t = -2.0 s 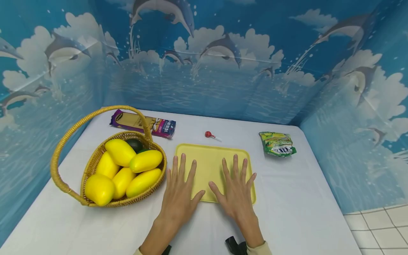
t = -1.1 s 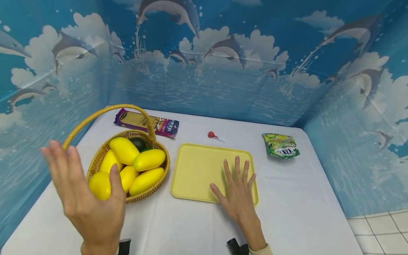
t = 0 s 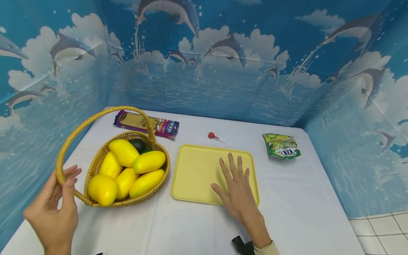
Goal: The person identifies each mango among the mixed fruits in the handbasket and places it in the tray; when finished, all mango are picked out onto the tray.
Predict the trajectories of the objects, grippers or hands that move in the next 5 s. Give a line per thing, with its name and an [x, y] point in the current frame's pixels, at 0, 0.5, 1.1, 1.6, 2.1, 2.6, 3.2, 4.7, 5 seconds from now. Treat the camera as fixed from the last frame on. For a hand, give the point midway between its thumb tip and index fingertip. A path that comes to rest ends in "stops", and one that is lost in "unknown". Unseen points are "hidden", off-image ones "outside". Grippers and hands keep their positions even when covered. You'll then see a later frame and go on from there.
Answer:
yellow mango: [150, 161] [150, 161] [150, 161] [150, 161] [149, 162] [148, 161] [156, 155] [192, 149] [193, 149]
right hand: [223, 171] [211, 164] [178, 152] [161, 152] [157, 155] [156, 156] [166, 151] [200, 147] [200, 147]

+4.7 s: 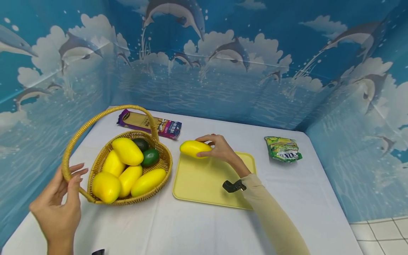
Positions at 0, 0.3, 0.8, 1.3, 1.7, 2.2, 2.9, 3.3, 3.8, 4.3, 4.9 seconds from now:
right hand: [202, 148] [203, 148] [204, 147] [202, 148] [201, 148] [201, 148] [200, 146] [191, 144] [160, 153] [137, 149] [133, 151]

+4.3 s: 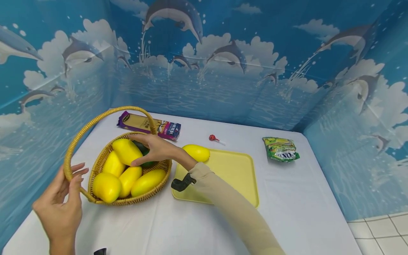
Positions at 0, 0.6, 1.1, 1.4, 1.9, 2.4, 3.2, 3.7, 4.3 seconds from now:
yellow mango: [127, 152] [127, 151] [126, 152] [125, 153] [127, 156] [144, 159] [180, 161] [193, 170] [193, 172]
right hand: [137, 150] [133, 151] [133, 150] [132, 151] [136, 153] [157, 157] [193, 160] [207, 167] [208, 168]

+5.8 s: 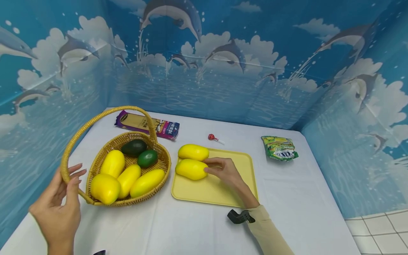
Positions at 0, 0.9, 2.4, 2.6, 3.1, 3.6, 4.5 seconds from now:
yellow mango: [105, 188] [105, 188] [104, 189] [103, 190] [104, 188] [107, 187] [137, 188]
right hand: [211, 165] [187, 162] [117, 177] [115, 180] [110, 187] [111, 187] [138, 172]

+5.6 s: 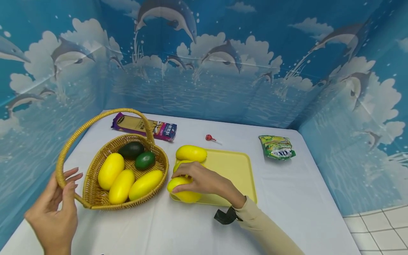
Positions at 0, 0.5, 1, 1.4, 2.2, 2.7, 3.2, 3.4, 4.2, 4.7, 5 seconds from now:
right hand: [178, 187] [177, 188] [176, 188] [174, 188] [175, 186] [151, 182] [125, 166] [118, 163] [117, 159] [119, 162] [120, 165]

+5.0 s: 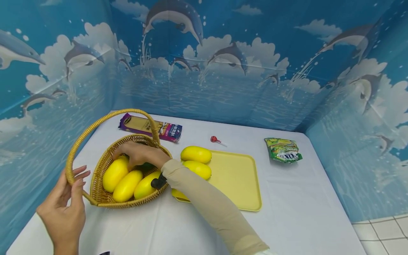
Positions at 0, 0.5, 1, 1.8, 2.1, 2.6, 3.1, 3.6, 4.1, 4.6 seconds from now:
yellow mango: [116, 174] [117, 176] [118, 172] [126, 170] [140, 169] [173, 160] [207, 158] [229, 160] [232, 160] [233, 160]
right hand: [126, 164] [129, 168] [128, 168] [137, 165] [152, 164] [188, 159] [224, 158] [243, 160] [245, 160] [247, 160]

